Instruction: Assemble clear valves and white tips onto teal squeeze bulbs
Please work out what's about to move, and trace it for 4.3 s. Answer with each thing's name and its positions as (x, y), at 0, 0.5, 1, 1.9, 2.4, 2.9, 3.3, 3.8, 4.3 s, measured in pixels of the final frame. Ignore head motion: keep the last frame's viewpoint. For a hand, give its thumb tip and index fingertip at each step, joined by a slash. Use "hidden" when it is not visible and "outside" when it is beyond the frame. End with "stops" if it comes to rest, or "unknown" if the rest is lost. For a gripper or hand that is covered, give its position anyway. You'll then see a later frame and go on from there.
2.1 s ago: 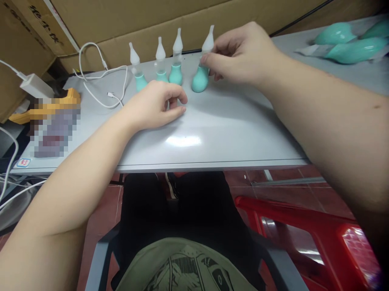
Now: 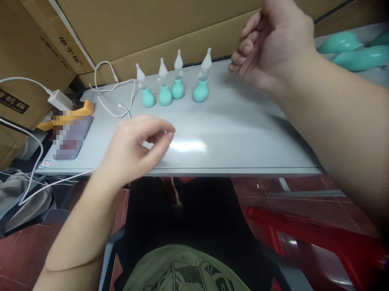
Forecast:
white charging cable: (58, 182) (58, 182) (58, 182) (30, 192) (22, 209) (11, 212) (15, 221) outside (50, 224)
left hand: (164, 133)/(173, 137) (140, 149)/(136, 135) (138, 136)/(138, 125) (107, 152)/(112, 140) (103, 158)/(105, 156) (100, 164)/(101, 160) (122, 185)/(129, 181) (74, 137)/(59, 131) (85, 144)/(72, 135)
right hand: outside/(248, 32) (259, 8)/(236, 42) (249, 19)/(228, 50) (231, 34)/(225, 49) outside/(253, 16) (115, 153)/(114, 136) (104, 128)/(107, 127) (111, 192)/(98, 188) (112, 207)/(105, 211)

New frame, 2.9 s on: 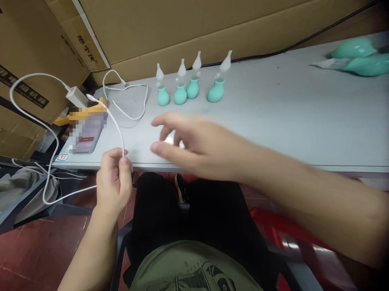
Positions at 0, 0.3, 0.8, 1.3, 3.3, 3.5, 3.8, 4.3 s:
white charging cable: (79, 192) (103, 195) hidden (89, 212) (56, 252) (52, 233) (50, 227) (48, 227)
smartphone: (89, 134) (89, 134) (89, 134) (88, 134) (99, 147) stops
left hand: (126, 158)/(126, 154) (145, 178)/(151, 175) (96, 132)/(79, 126) (102, 139)/(89, 130) (118, 152)/(95, 125) (119, 148)/(92, 121) (119, 147)/(92, 122) (119, 149)/(92, 124)
right hand: (152, 146)/(152, 129) (138, 122)/(136, 123) (146, 181)/(131, 179) (136, 198)/(128, 203) (95, 182)/(94, 190) (94, 182)/(98, 190) (91, 181)/(101, 190) (89, 179)/(100, 189)

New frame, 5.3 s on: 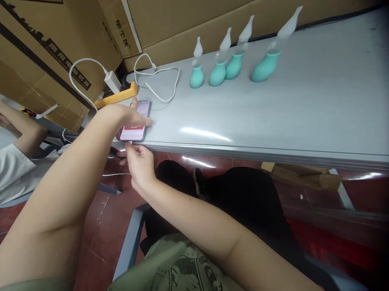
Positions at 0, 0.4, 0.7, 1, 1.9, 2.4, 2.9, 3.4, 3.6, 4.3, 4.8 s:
teal squeeze bulb: (196, 78) (196, 78) (196, 78) (196, 78) (200, 77) (205, 68) (206, 73) (209, 70) (211, 67) (195, 54) (201, 70)
white pointed tip: (198, 48) (198, 48) (198, 48) (198, 48) (200, 45) (228, 48) (235, 61) (240, 59) (244, 54) (270, 31) (232, 64)
clear plastic valve: (197, 61) (197, 61) (197, 61) (197, 61) (199, 60) (208, 65) (217, 70) (219, 67) (221, 65) (235, 50) (213, 78)
white charging cable: (114, 175) (106, 144) stops
smartphone: (136, 121) (126, 120) (120, 118) stops
left hand: (152, 126)/(131, 106) (141, 122)/(121, 96) (131, 120)/(113, 90) (129, 117)/(109, 87) (217, 53)/(208, 58) (227, 56)/(226, 57) (222, 70)/(209, 76) (233, 66)/(209, 73) (243, 56)/(214, 70) (223, 43)/(205, 55) (207, 76)/(210, 68)
right hand: (125, 140)/(123, 150) (125, 187)/(131, 160) (145, 204)/(139, 185) (169, 204)/(158, 192) (260, 14)/(247, 15) (222, 49)/(228, 24) (219, 54)/(230, 61) (219, 47)/(231, 59) (219, 41)/(232, 54) (242, 19)/(260, 32) (217, 70)/(219, 67)

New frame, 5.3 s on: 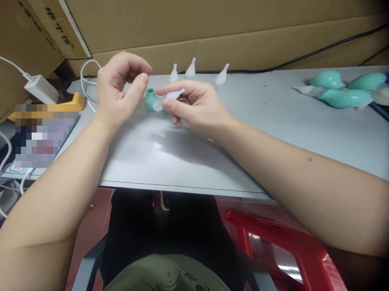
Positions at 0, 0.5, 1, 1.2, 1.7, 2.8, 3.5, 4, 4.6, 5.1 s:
teal squeeze bulb: (169, 106) (169, 106) (169, 106) (169, 106) (169, 106) (188, 74) (173, 79) (173, 99) (172, 104) (172, 104)
white pointed tip: (174, 95) (172, 94) (176, 90) (156, 125) (154, 129) stops
white pointed tip: (174, 74) (174, 74) (174, 74) (174, 74) (174, 74) (225, 52) (238, 47) (205, 75) (198, 77) (191, 75)
clear plastic valve: (159, 106) (159, 96) (152, 89) (149, 97) (149, 114) hidden (149, 120) stops
clear plastic valve: (172, 88) (172, 88) (172, 88) (172, 88) hidden (197, 68) (208, 69) (183, 99) (177, 90) (175, 80)
left hand: (159, 76)/(154, 77) (168, 105)/(171, 93) (162, 96)/(159, 86) (157, 103)/(156, 94) (154, 121)/(151, 113) (191, 81)/(187, 87) (185, 80)/(186, 79) (176, 98)/(172, 101) (180, 101)/(197, 88) (186, 87)/(179, 99)
right hand: (155, 101)/(159, 97) (156, 94)/(161, 95) (161, 95)/(161, 97) (152, 129)/(151, 128) (160, 97)/(170, 96) (196, 42)/(208, 58) (220, 21)/(231, 46) (176, 76)/(193, 84) (176, 76)/(189, 80) (177, 75)/(183, 76)

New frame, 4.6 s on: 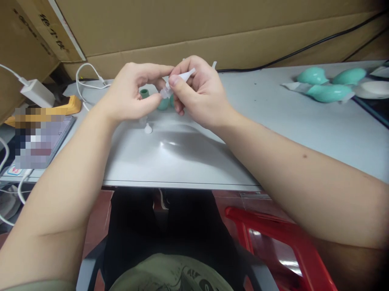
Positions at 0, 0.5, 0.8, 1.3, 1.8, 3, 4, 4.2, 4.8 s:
teal squeeze bulb: (173, 100) (173, 100) (173, 100) (173, 100) (173, 101) (176, 83) (183, 97) (182, 101) (180, 104)
white pointed tip: (184, 77) (179, 75) (170, 98) (165, 127) stops
white pointed tip: (179, 67) (179, 67) (179, 67) (179, 67) (182, 75) (215, 51) (234, 43) (216, 54) (196, 67)
clear plastic valve: (167, 90) (164, 81) (158, 74) (161, 94) (164, 113) (165, 116) stops
clear plastic valve: hidden hidden hidden hidden (180, 86) (188, 72) (198, 67) (184, 69) (176, 81)
left hand: (168, 99)/(184, 88) (173, 87)/(169, 98) (165, 87)/(169, 79) (167, 102)/(167, 97) (160, 118)/(165, 117) (188, 90)/(183, 89) (185, 98)/(184, 93) (189, 99)/(183, 98) (190, 90)/(186, 98)
right hand: (161, 76)/(177, 80) (165, 76)/(170, 77) (161, 99)/(165, 107) (179, 95)/(183, 103) (179, 94)/(169, 67) (187, 46)/(201, 58) (214, 31)/(214, 43) (194, 52)/(191, 49) (181, 73)/(185, 70)

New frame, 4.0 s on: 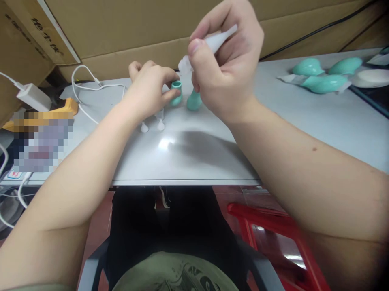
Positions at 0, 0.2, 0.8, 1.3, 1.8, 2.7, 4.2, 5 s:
teal squeeze bulb: (194, 100) (194, 100) (194, 100) (194, 100) (194, 100) (201, 84) (190, 94) (200, 97)
teal squeeze bulb: (176, 95) (175, 99) (176, 103) stops
white pointed tip: (200, 66) (200, 66) (200, 66) (200, 66) (211, 61) (228, 53) (267, 32) (233, 61)
white pointed tip: (219, 39) (203, 50) (184, 64) (177, 113) (181, 124) stops
clear plastic valve: hidden hidden hidden hidden (197, 86) hidden (232, 54) (213, 74)
clear plastic valve: (185, 65) (172, 67) (165, 80) (142, 56) (171, 94) (182, 116) stops
left hand: (178, 96)/(178, 91) (182, 97)/(177, 96) (179, 87)/(177, 96) (158, 57)/(158, 55) (178, 102)/(176, 97) (186, 108)/(191, 103) (216, 88)/(207, 87) (221, 82)/(215, 96)
right hand: (198, 28)/(199, 40) (180, 50)/(179, 47) (168, 71)/(174, 68) (173, 121)/(179, 119) (203, 63)/(208, 76) (209, 64)/(217, 66) (241, 24)/(251, 44) (206, 78)/(220, 70)

